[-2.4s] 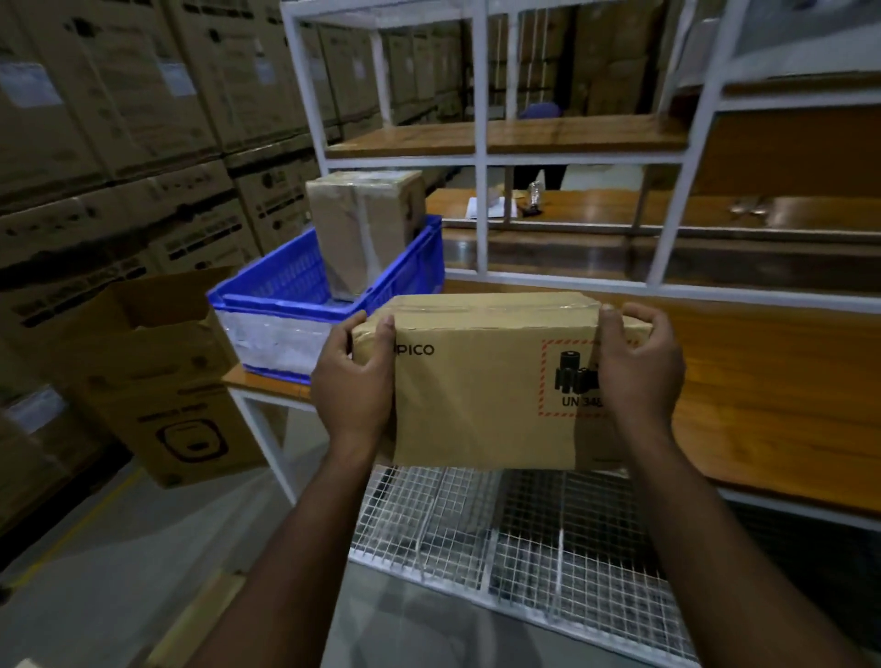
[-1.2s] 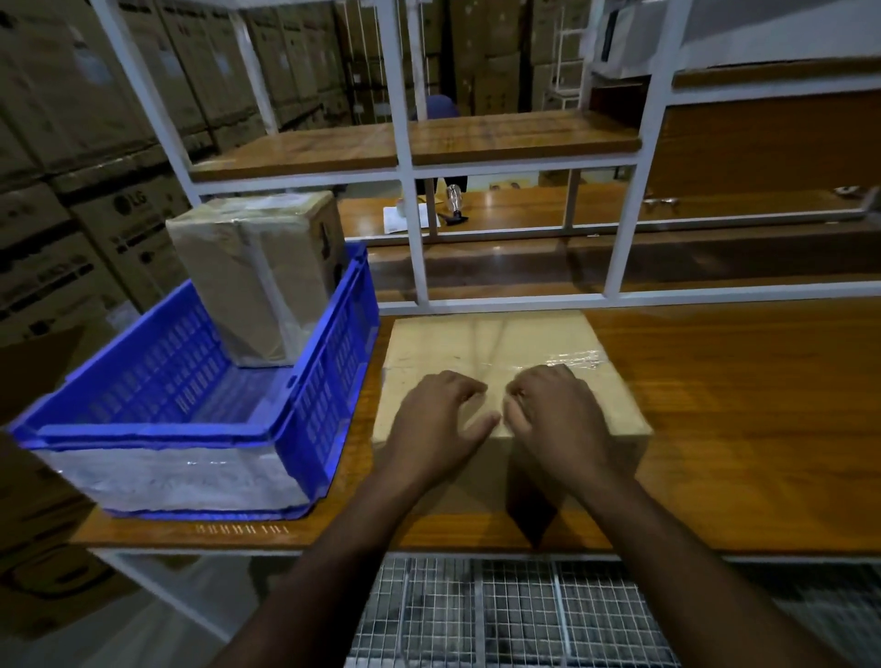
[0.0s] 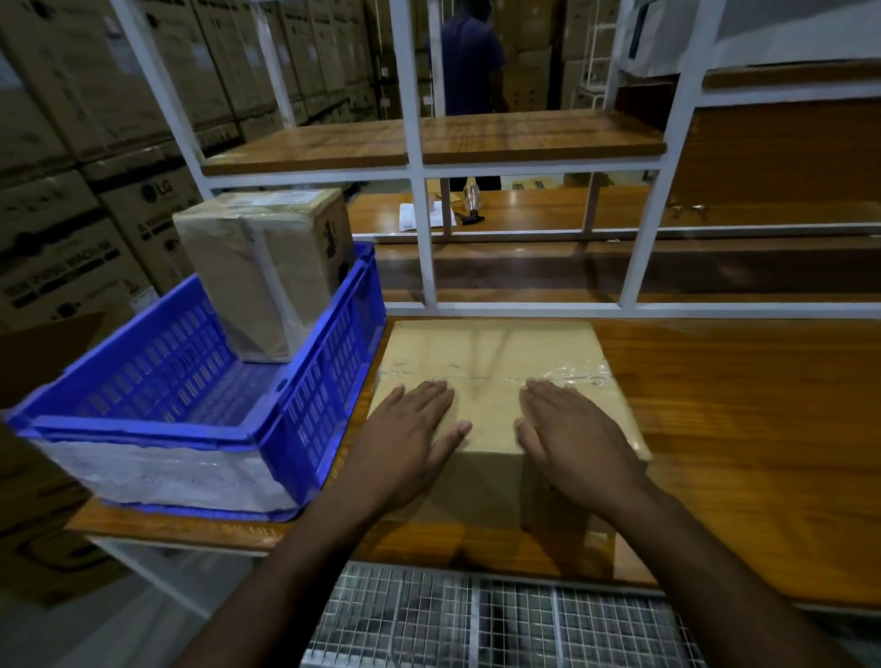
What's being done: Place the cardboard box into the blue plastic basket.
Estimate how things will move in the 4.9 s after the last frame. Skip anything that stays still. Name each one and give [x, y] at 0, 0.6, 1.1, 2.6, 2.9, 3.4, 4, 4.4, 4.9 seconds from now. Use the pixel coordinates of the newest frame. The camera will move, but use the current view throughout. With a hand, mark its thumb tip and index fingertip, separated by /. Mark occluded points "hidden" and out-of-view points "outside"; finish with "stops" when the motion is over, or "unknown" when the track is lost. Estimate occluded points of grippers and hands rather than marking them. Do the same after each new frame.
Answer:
taped PICO cardboard box: [501, 416] [500, 417] [493, 419] [494, 400] [503, 395] stops
left hand: [464, 421]/[454, 382] [480, 388]/[473, 356] [442, 364]/[432, 334] [442, 395]/[359, 312] [471, 397]/[456, 331] [484, 387]/[463, 335] [468, 361]/[435, 310] [472, 324]/[448, 309] [472, 314]/[448, 297]
right hand: [517, 413]/[517, 380] [481, 385]/[488, 356] [507, 364]/[530, 339] [555, 375]/[597, 304] [496, 394]/[501, 339] [495, 364]/[501, 346] [527, 335]/[546, 314] [517, 326]/[529, 319] [500, 321]/[512, 292]

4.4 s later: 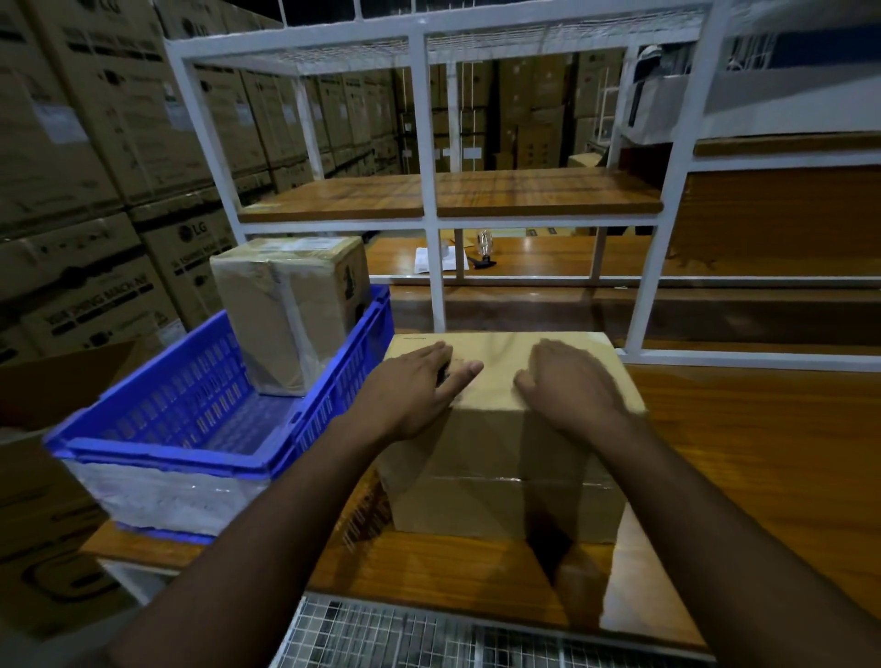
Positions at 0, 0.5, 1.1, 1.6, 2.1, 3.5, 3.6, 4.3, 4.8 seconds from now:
taped PICO cardboard box: [504, 431] [503, 430] [503, 431] [494, 427] [493, 437] [504, 456] [504, 455] [498, 458] [501, 406]
left hand: [474, 366]/[454, 351] [475, 357]/[454, 340] [439, 371]/[396, 338] [431, 435]/[367, 350] [441, 451]/[406, 418] [482, 421]/[461, 406] [481, 420]/[462, 402] [440, 408]/[389, 388] [437, 403]/[382, 360]
right hand: [518, 369]/[530, 363] [502, 364]/[515, 337] [554, 356]/[598, 330] [560, 407]/[617, 336] [575, 444]/[577, 426] [497, 420]/[509, 389] [495, 418]/[509, 391] [541, 398]/[588, 380] [566, 379]/[634, 324]

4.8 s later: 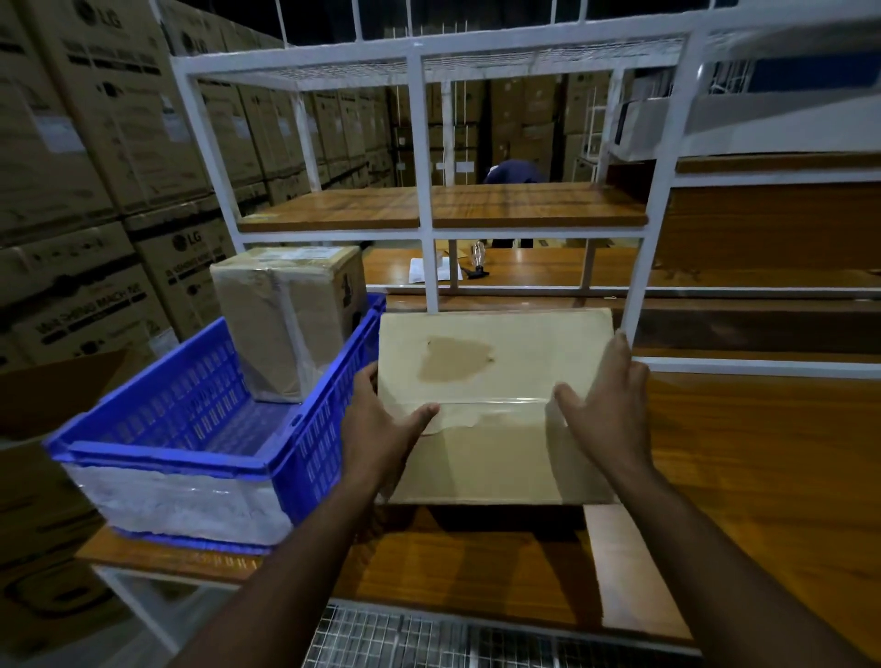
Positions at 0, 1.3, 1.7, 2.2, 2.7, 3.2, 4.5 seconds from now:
taped PICO cardboard box: [496, 408] [492, 422] [493, 422] [487, 425] [488, 425] [494, 425] [489, 397]
left hand: [434, 405]/[381, 364] [482, 390]/[464, 360] [462, 374]/[461, 353] [422, 372]/[411, 344] [418, 378]/[431, 364] [437, 431]/[418, 368] [446, 363]/[397, 289]
right hand: [558, 382]/[622, 329] [504, 365]/[514, 374] [478, 371]/[481, 353] [514, 365]/[535, 341] [549, 376]/[555, 364] [574, 418]/[607, 408] [478, 370]/[496, 309]

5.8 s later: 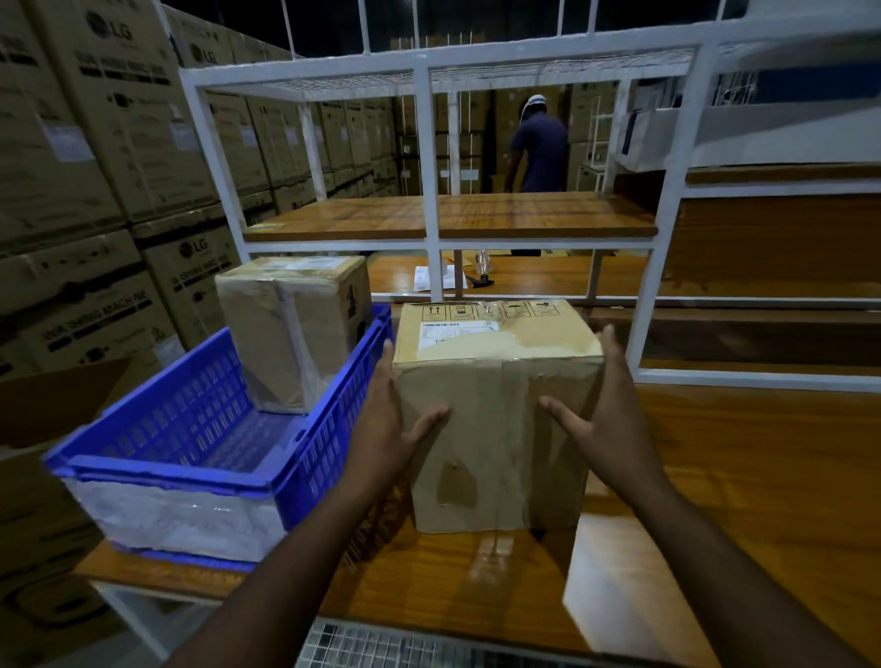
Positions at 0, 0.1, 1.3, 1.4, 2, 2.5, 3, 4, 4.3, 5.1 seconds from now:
taped PICO cardboard box: [497, 416] [498, 417] [512, 462] [511, 464] [505, 464] [512, 445] [513, 441] [500, 428] [509, 427] [521, 375]
left hand: [450, 407]/[396, 342] [453, 430]/[413, 384] [458, 451]/[420, 407] [473, 482]/[424, 409] [471, 523]/[428, 418] [462, 457]/[419, 403] [469, 401]/[439, 333] [456, 385]/[428, 332] [464, 377]/[437, 335] [408, 351]/[389, 354]
right hand: [540, 397]/[606, 325] [544, 419]/[605, 360] [559, 427]/[575, 393] [555, 430]/[570, 401] [545, 521]/[573, 425] [551, 455]/[608, 382] [548, 374]/[561, 322] [551, 430]/[604, 371] [540, 503]/[554, 481] [603, 380]/[647, 351]

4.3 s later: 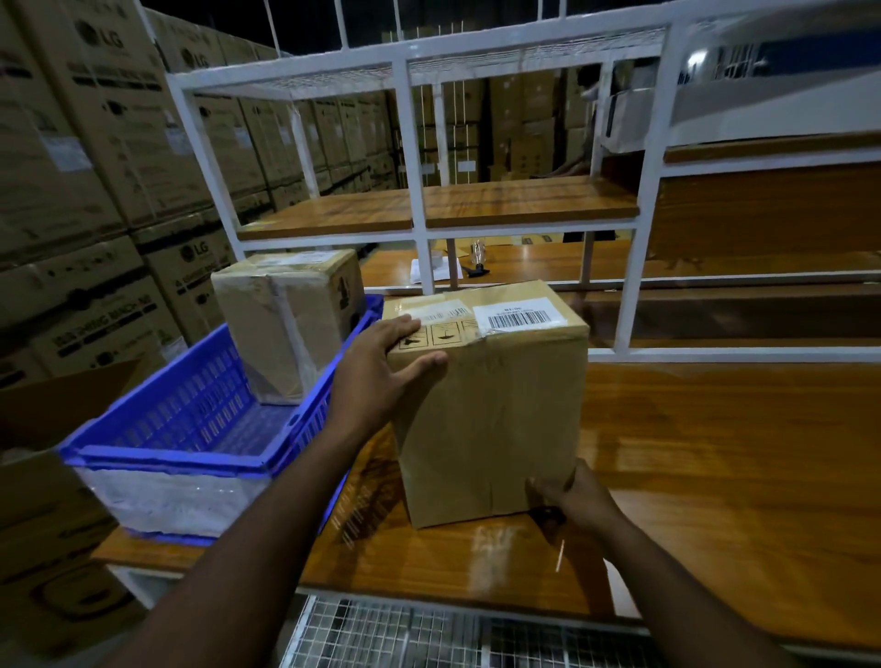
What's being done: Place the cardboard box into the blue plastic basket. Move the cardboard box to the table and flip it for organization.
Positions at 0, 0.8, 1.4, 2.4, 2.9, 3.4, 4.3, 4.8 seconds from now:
taped PICO cardboard box: [487, 402] [485, 357] [466, 382] [454, 368] [457, 368] [456, 361] [385, 396] [385, 396]
left hand: [442, 356]/[417, 318] [392, 335]/[376, 339] [381, 358]/[383, 379] [449, 387]/[433, 347] [448, 384]/[428, 344] [437, 382]/[417, 341] outside outside
right hand: [525, 476]/[540, 456] [582, 356]/[626, 327] [512, 377]/[536, 343] [497, 340]/[501, 328] [460, 352]/[471, 338] [436, 365]/[438, 347] outside outside

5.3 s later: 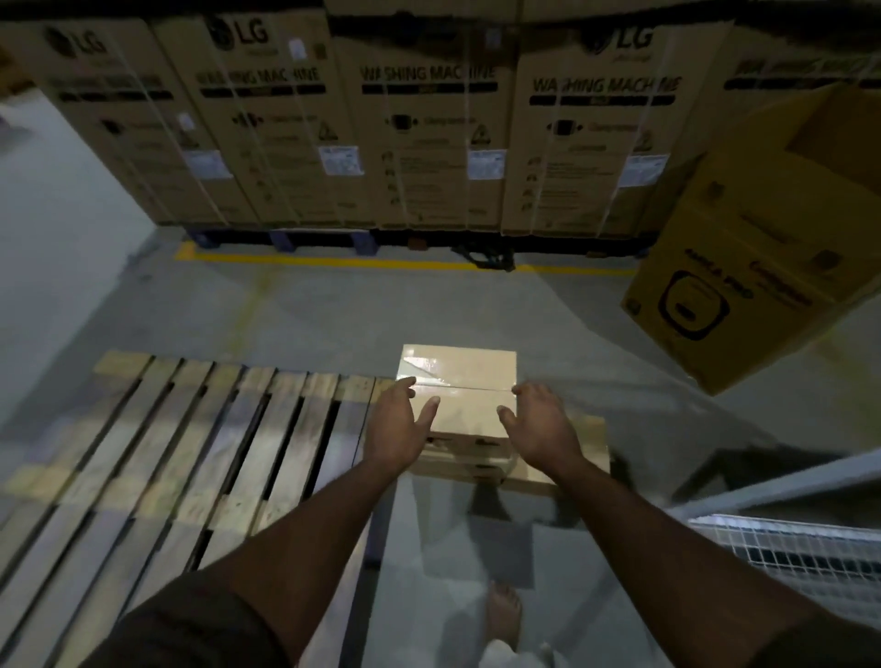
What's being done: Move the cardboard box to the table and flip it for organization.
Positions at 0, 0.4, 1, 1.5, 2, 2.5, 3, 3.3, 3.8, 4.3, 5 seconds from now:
PICO cardboard box with torn hole: [457, 399] [457, 399] [457, 397] [463, 370] [542, 297] [714, 421] outside hidden hidden hidden hidden
left hand: [434, 397]/[414, 381] [422, 380]/[402, 376] [415, 401]/[403, 393] [414, 337]/[402, 333] [456, 233]/[437, 219] [594, 271]/[593, 239] outside unknown
right hand: [501, 406]/[514, 391] [492, 386]/[506, 380] [486, 411]/[509, 402] [509, 355]/[530, 349] [660, 260]/[684, 261] outside unknown

